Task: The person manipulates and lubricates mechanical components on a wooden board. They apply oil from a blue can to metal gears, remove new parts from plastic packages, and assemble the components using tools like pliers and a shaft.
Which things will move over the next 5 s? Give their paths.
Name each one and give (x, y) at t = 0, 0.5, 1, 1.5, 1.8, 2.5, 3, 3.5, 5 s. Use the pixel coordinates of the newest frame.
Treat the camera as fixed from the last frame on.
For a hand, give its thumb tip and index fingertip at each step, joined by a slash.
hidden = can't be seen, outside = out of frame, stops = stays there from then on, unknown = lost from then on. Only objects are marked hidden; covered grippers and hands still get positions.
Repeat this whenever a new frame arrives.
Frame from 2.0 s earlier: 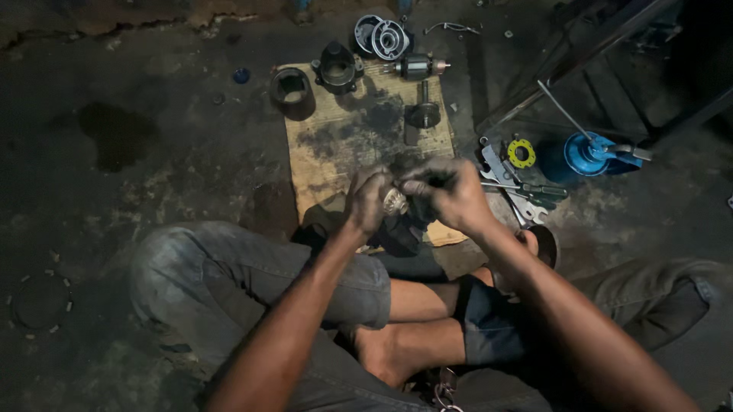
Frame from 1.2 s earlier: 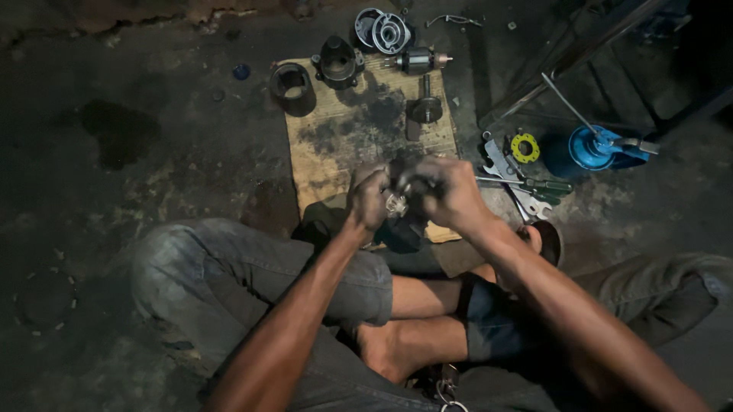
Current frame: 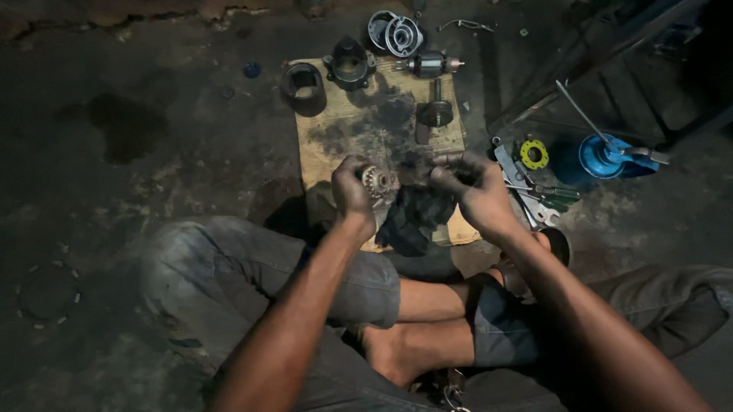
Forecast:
small metal pinion gear: (378, 181) (385, 186) (384, 186) (388, 187) (395, 200) (378, 187) (397, 186) (392, 186) (427, 180)
dark greasy rag: (417, 217) (411, 225) (412, 223) (411, 225) (412, 229) (402, 228) (416, 232) (409, 233) (419, 235)
left hand: (357, 160)/(368, 169) (369, 160)/(380, 170) (369, 167)/(385, 173) (372, 166)/(379, 180) (400, 172)/(413, 182) (369, 167)/(385, 170) (388, 161)/(383, 177) (388, 159)/(402, 166) (444, 201)/(434, 161)
right hand: (435, 176)/(434, 165) (411, 200)/(400, 187) (410, 201)/(404, 190) (402, 198)/(400, 190) (433, 211)/(417, 188) (424, 206)/(411, 179) (410, 191)/(402, 198) (427, 204)/(418, 181) (444, 185)/(426, 185)

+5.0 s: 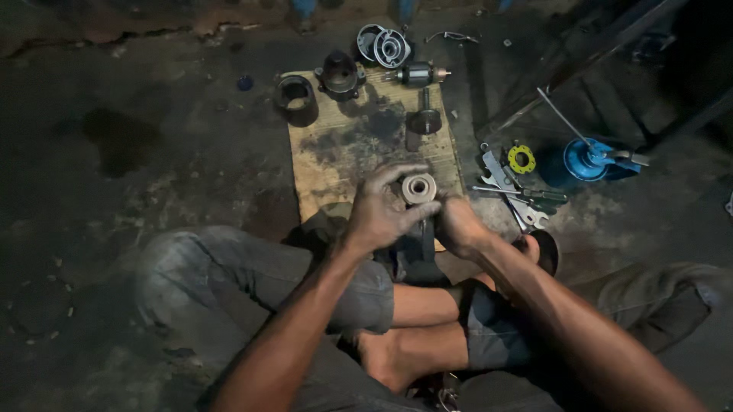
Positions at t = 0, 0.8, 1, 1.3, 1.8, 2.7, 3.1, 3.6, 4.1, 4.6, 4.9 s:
small metal pinion gear: (418, 189) (371, 171) (369, 175) (362, 169) (352, 168) (342, 165) (341, 167) (343, 164) stops
blue oil can: (581, 161) (581, 161) (581, 161) (581, 161) (570, 167) (459, 212) (450, 208) (453, 202) (458, 200) stops
left hand: (435, 209)/(424, 170) (364, 155)/(375, 156) (363, 168)/(363, 156) (355, 160)/(354, 149) (340, 149)/(355, 148) (326, 145)/(333, 142) (328, 145)/(338, 148) (329, 144)/(338, 147) (328, 142)/(346, 148) stops
right hand: (435, 194)/(419, 195) (434, 219)/(437, 208) (511, 186)/(528, 179) (605, 157)/(617, 166) (610, 164)/(628, 170) (501, 187)/(507, 180) (492, 188)/(500, 183) (534, 194)/(519, 171) (544, 196)/(524, 170) (526, 191)/(516, 178) (542, 194)/(528, 171)

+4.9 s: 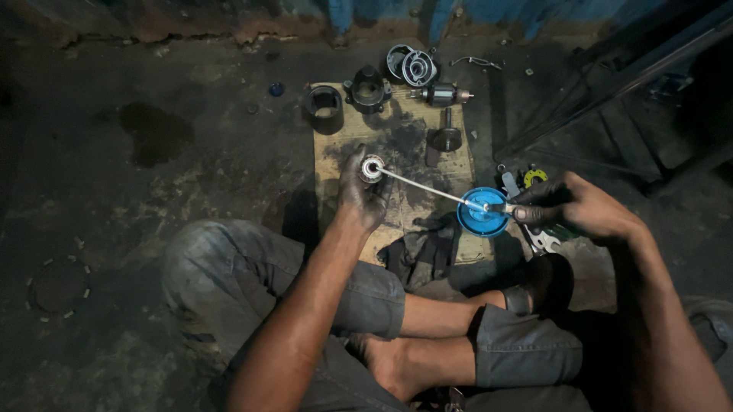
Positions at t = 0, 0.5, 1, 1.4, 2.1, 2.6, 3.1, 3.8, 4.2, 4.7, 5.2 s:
small metal pinion gear: (372, 168) (371, 171) (375, 171) (383, 169) (373, 166) (371, 159) (384, 163) (387, 167) (390, 165) (393, 163) (405, 176)
blue oil can: (483, 213) (527, 200) (585, 184) stops
metal shaft with gear: (448, 136) (448, 136) (448, 136) (448, 136) (448, 136) (451, 140) (436, 188) (431, 189) (430, 183) (428, 190) (433, 197)
left hand: (359, 147)/(372, 155) (358, 147)/(371, 156) (361, 150)/(373, 150) (378, 149)/(381, 152) (363, 147)/(366, 142) (361, 142)/(374, 147) (384, 150)/(383, 149) (407, 161)/(388, 167) (407, 161)/(391, 162) (412, 163)/(397, 161) (433, 178)/(406, 162)
right hand: (563, 215)/(549, 191) (569, 194)/(572, 188) (645, 180)/(635, 182) (591, 161)/(599, 154) (448, 171)/(464, 167) (452, 152)/(455, 145) (439, 216)/(441, 171) (428, 208)/(432, 167) (419, 203)/(435, 168) (447, 180)/(434, 179) (451, 177)/(424, 188)

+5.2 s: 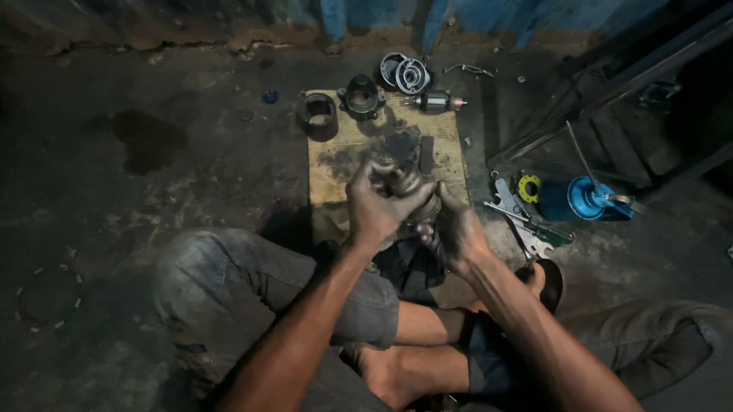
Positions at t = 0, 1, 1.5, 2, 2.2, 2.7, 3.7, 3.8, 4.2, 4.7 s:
small metal pinion gear: (397, 183) (397, 180) (403, 165) (419, 171) (420, 169) (404, 163) (413, 167) (419, 161) (421, 167) (424, 170)
metal shaft with gear: (425, 204) (432, 187) (447, 181) (448, 187) (448, 183) (454, 173) (454, 180) (456, 178) (458, 182) (448, 185)
left hand: (425, 185)/(399, 169) (406, 169)/(372, 166) (410, 178)/(393, 169) (423, 187)/(407, 168) (426, 186)/(407, 174) (407, 169)/(400, 167) (408, 166)/(398, 171) (415, 176)/(404, 165) (416, 180)/(408, 168) (422, 177)/(402, 157)
right hand: (443, 184)/(417, 194) (441, 186)/(448, 169) (464, 162)/(449, 163) (463, 165)/(442, 182) (465, 161)/(446, 178) (456, 183)/(464, 155) (467, 164)/(463, 162) (474, 165)/(466, 168) (474, 168)/(467, 171) (462, 176)/(465, 178)

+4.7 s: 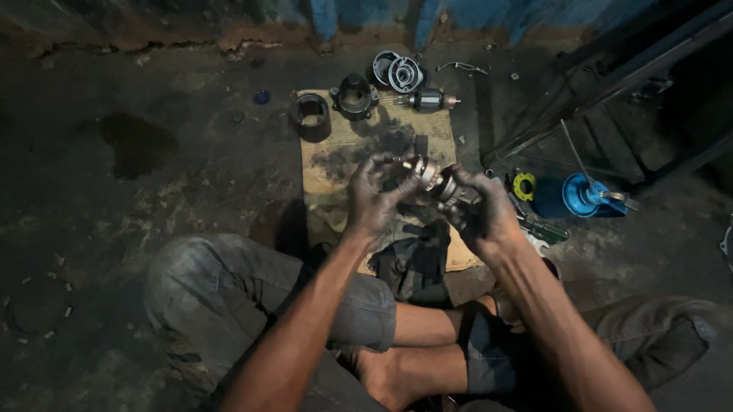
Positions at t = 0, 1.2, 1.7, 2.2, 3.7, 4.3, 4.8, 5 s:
small metal pinion gear: (421, 173) (396, 177) (380, 167) (383, 174) hidden (421, 219) (372, 183) (371, 187)
metal shaft with gear: (446, 188) (460, 182) (447, 163) (445, 174) hidden hidden (428, 192) (425, 191)
dark greasy rag: (411, 259) (411, 259) (411, 259) (411, 259) (420, 209) (445, 209) (452, 274) (452, 274)
left hand: (420, 180)/(399, 160) (404, 190)/(380, 134) (391, 183)/(355, 129) (388, 191)/(360, 134) (425, 219)/(407, 156) (429, 236)/(410, 160) (368, 161)/(376, 162) (367, 161)/(372, 167)
right hand: (460, 178)/(463, 181) (481, 176)/(458, 179) (455, 156)/(436, 163) (441, 224)/(462, 215) (421, 211)/(427, 179) (463, 213)/(455, 179) (446, 218)/(449, 178) (435, 200)/(454, 187)

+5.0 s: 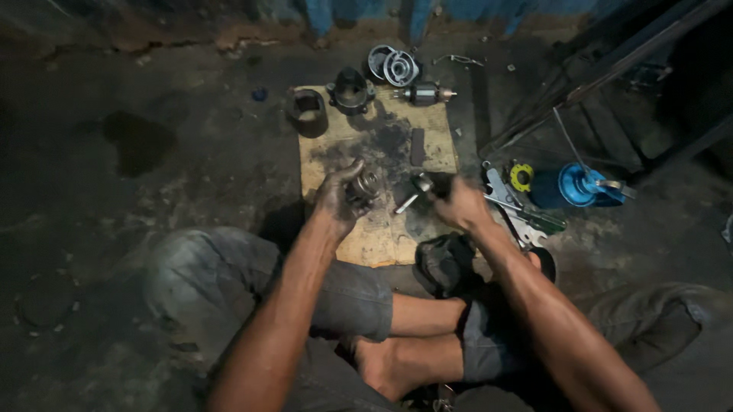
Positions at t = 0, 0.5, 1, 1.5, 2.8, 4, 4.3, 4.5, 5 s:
small metal pinion gear: (364, 187) (379, 194) (384, 182) (389, 189) (399, 205) stops
metal shaft with gear: (420, 188) (426, 163) (404, 176) (412, 191) (417, 209) stops
left hand: (360, 161)/(365, 166) (373, 172)/(382, 173) (378, 175)/(380, 166) (390, 185)/(381, 160) (394, 177)/(403, 187) (390, 183)/(391, 187) (385, 179)/(376, 181) (381, 175)/(381, 176) (380, 176)/(395, 175)
right hand: (430, 196)/(448, 182) (432, 172)/(442, 156) (419, 198)/(424, 185) (405, 204)/(423, 161) (400, 226)/(413, 197) (416, 200)/(422, 171) (415, 210)/(416, 194) (426, 221)/(410, 180) (415, 234)/(407, 180)

